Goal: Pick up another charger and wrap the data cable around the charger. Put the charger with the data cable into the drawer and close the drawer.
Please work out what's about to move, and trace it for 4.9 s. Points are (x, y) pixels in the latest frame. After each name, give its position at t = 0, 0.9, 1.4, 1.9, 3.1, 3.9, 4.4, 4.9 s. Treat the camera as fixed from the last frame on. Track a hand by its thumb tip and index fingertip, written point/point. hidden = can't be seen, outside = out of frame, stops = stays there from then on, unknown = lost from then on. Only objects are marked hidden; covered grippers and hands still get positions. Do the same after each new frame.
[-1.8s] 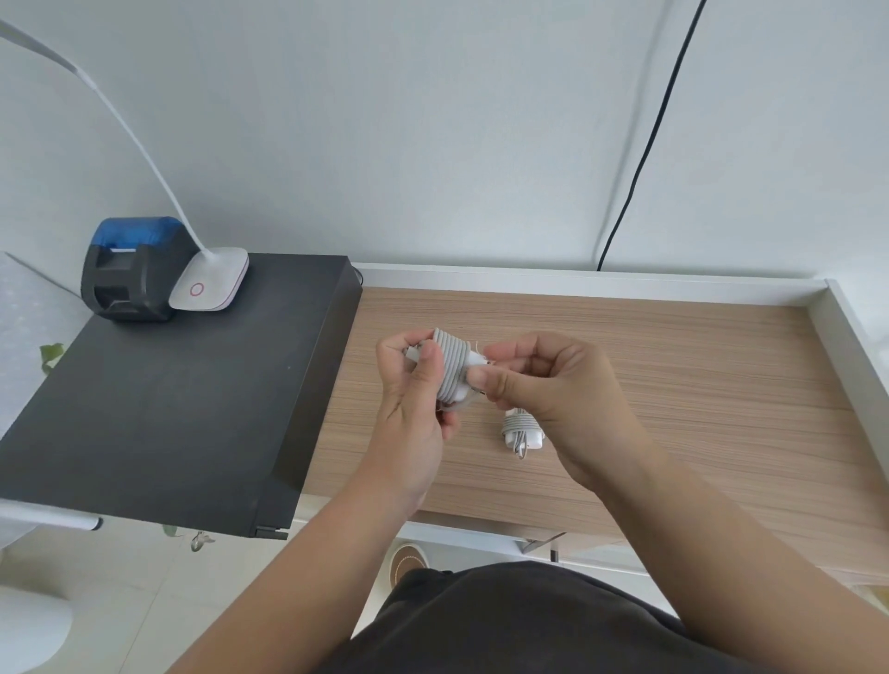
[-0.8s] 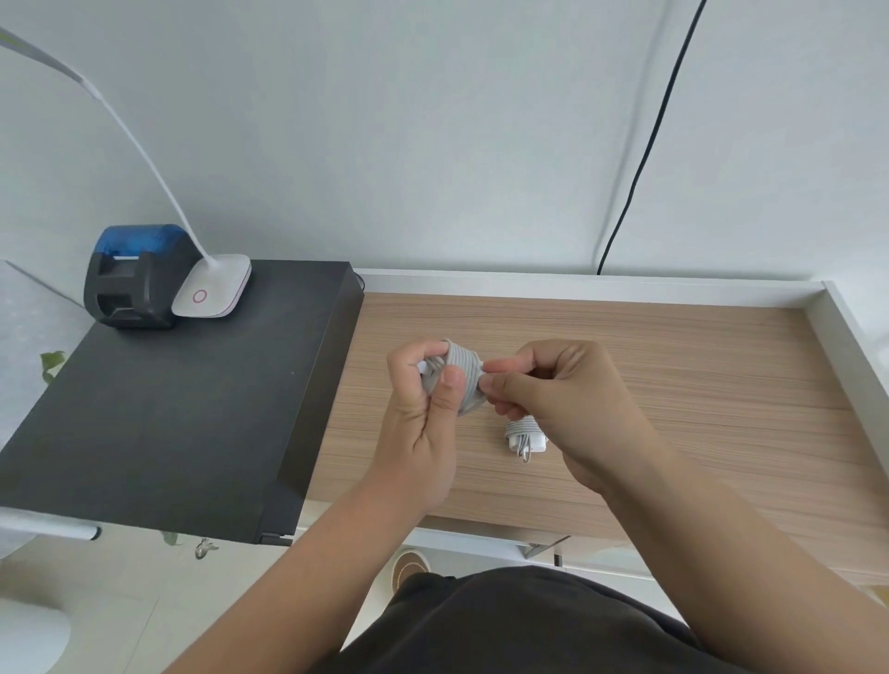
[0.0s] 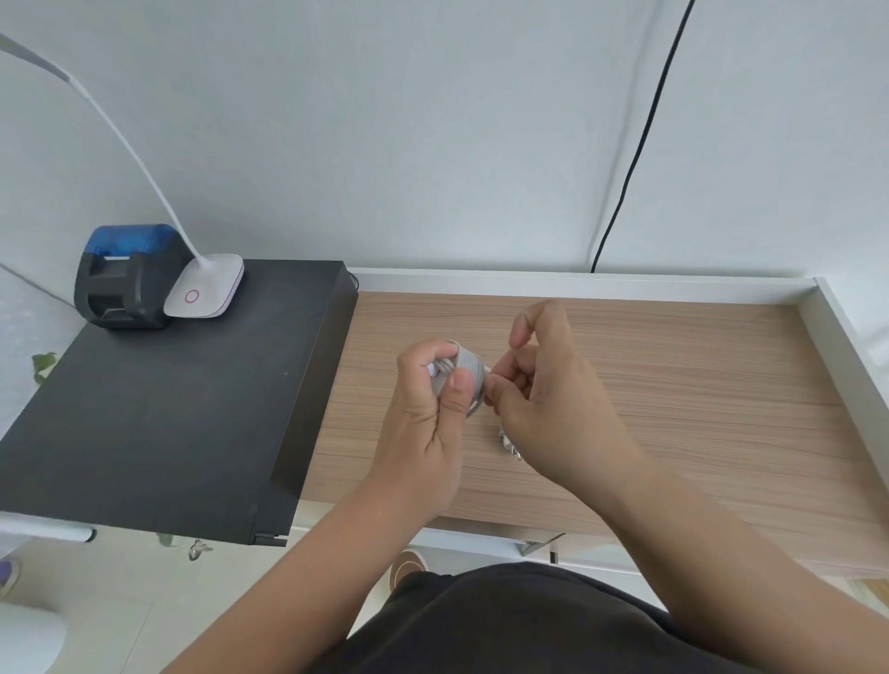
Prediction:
white charger with roundly coiled cable: (464, 375) (452, 378) (448, 383) (450, 397) (442, 415) stops
white drawer with wooden front: (469, 525) (469, 525) (469, 525) (469, 525) (469, 525) (469, 525) (469, 525) (405, 522)
left hand: (462, 371)/(463, 346) (434, 351)/(442, 350) (426, 360)/(463, 358) (443, 388)/(442, 376) (438, 418)/(424, 402) (386, 529)/(391, 529) (407, 521)/(410, 521) (423, 532)/(433, 532)
right hand: (492, 378)/(511, 348) (503, 354)/(505, 332) (456, 407)/(461, 364) (484, 399)/(486, 363) (484, 409)/(468, 388) (505, 497)/(486, 503) (492, 496)/(476, 497) (486, 501)/(473, 468)

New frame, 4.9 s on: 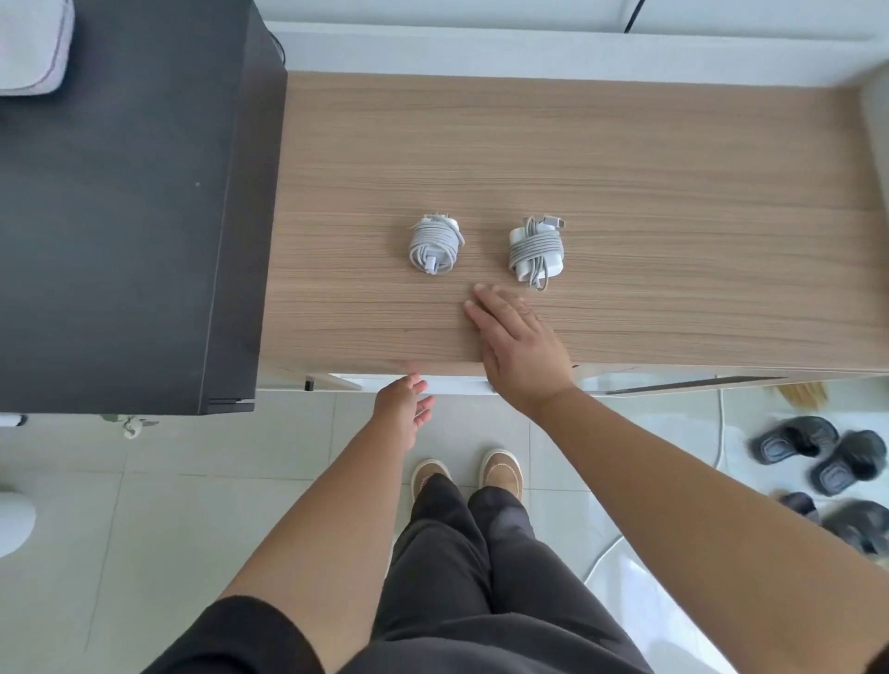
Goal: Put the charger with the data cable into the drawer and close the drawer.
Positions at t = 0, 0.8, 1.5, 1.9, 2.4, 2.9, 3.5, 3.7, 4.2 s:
white charger with roundly coiled cable: (436, 243) (436, 243) (436, 243) (436, 243) (444, 243) (439, 256) (434, 416) (432, 415) (438, 409)
squarish white charger wrapped in cable: (536, 250) (536, 250) (536, 250) (536, 250) (526, 256) (527, 283) (499, 416) (488, 411) (476, 409)
white drawer with wooden front: (414, 370) (404, 383) (417, 441) (418, 432) stops
left hand: (412, 380)/(421, 379) (389, 391)/(426, 396) (402, 443)/(417, 427) (417, 399)/(426, 378) (443, 288)/(453, 199) (453, 286)/(457, 245) (442, 437)/(457, 397) (436, 436)/(449, 399) (439, 426)/(441, 393)
right hand: (491, 341)/(473, 306) (498, 346)/(482, 312) (524, 431)/(506, 420) (523, 412)/(514, 382) (536, 296)/(506, 221) (521, 320)/(511, 255) (488, 445)/(483, 383) (483, 440)/(478, 380) (473, 438)/(469, 385)

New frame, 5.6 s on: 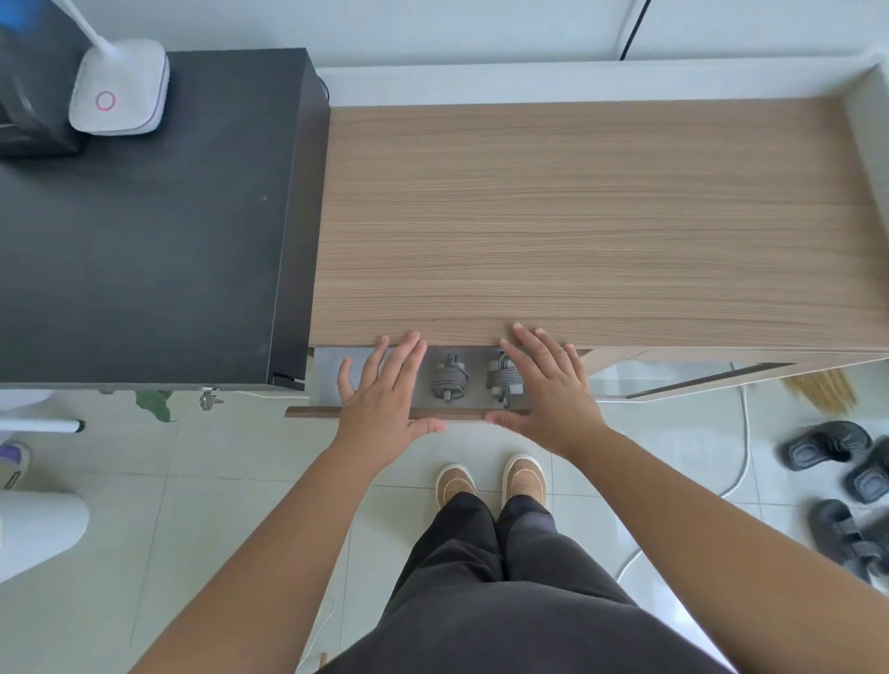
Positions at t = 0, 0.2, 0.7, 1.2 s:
white drawer with wooden front: (431, 389) (431, 380) (447, 364) (453, 358)
left hand: (450, 421)/(418, 340) (434, 400)/(422, 339) (414, 358)/(420, 344) (421, 353)/(418, 346)
right hand: (486, 414)/(506, 335) (494, 394)/(502, 337) (532, 369)/(513, 328) (528, 364)/(510, 327)

